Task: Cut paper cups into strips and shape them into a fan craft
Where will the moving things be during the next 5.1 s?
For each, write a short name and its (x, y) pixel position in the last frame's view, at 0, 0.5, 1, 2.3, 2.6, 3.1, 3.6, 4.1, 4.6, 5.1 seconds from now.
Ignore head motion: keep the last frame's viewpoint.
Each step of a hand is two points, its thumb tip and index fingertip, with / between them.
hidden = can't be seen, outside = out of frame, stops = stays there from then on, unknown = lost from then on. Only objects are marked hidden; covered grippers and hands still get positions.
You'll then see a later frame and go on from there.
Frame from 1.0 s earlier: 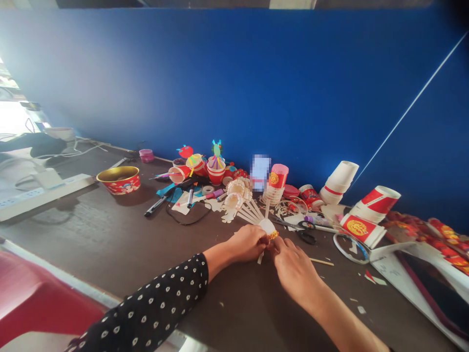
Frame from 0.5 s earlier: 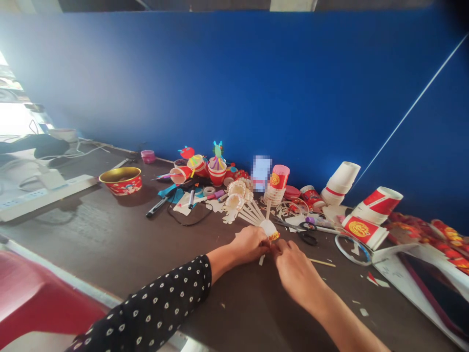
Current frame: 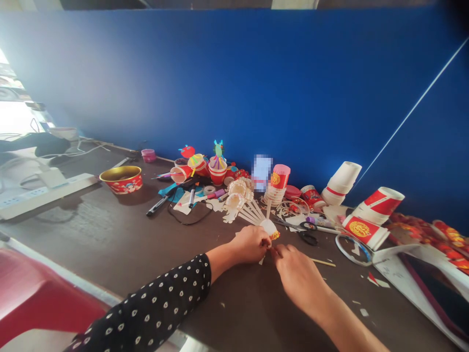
left hand: (264, 247)/(270, 250) (263, 244)/(268, 246) (266, 245)/(269, 246) (263, 242)/(268, 245) (267, 242)/(268, 247) (268, 240)/(269, 247) (263, 239)/(266, 244) (270, 240)/(269, 246) stops
right hand: (281, 258)/(271, 255) (281, 255)/(271, 251) (278, 249)/(273, 249) (281, 252)/(270, 247) (280, 251)/(270, 245) (285, 256)/(270, 247) (283, 253)/(269, 246) (280, 253)/(270, 244) (284, 251)/(270, 245) (284, 252)/(268, 241)

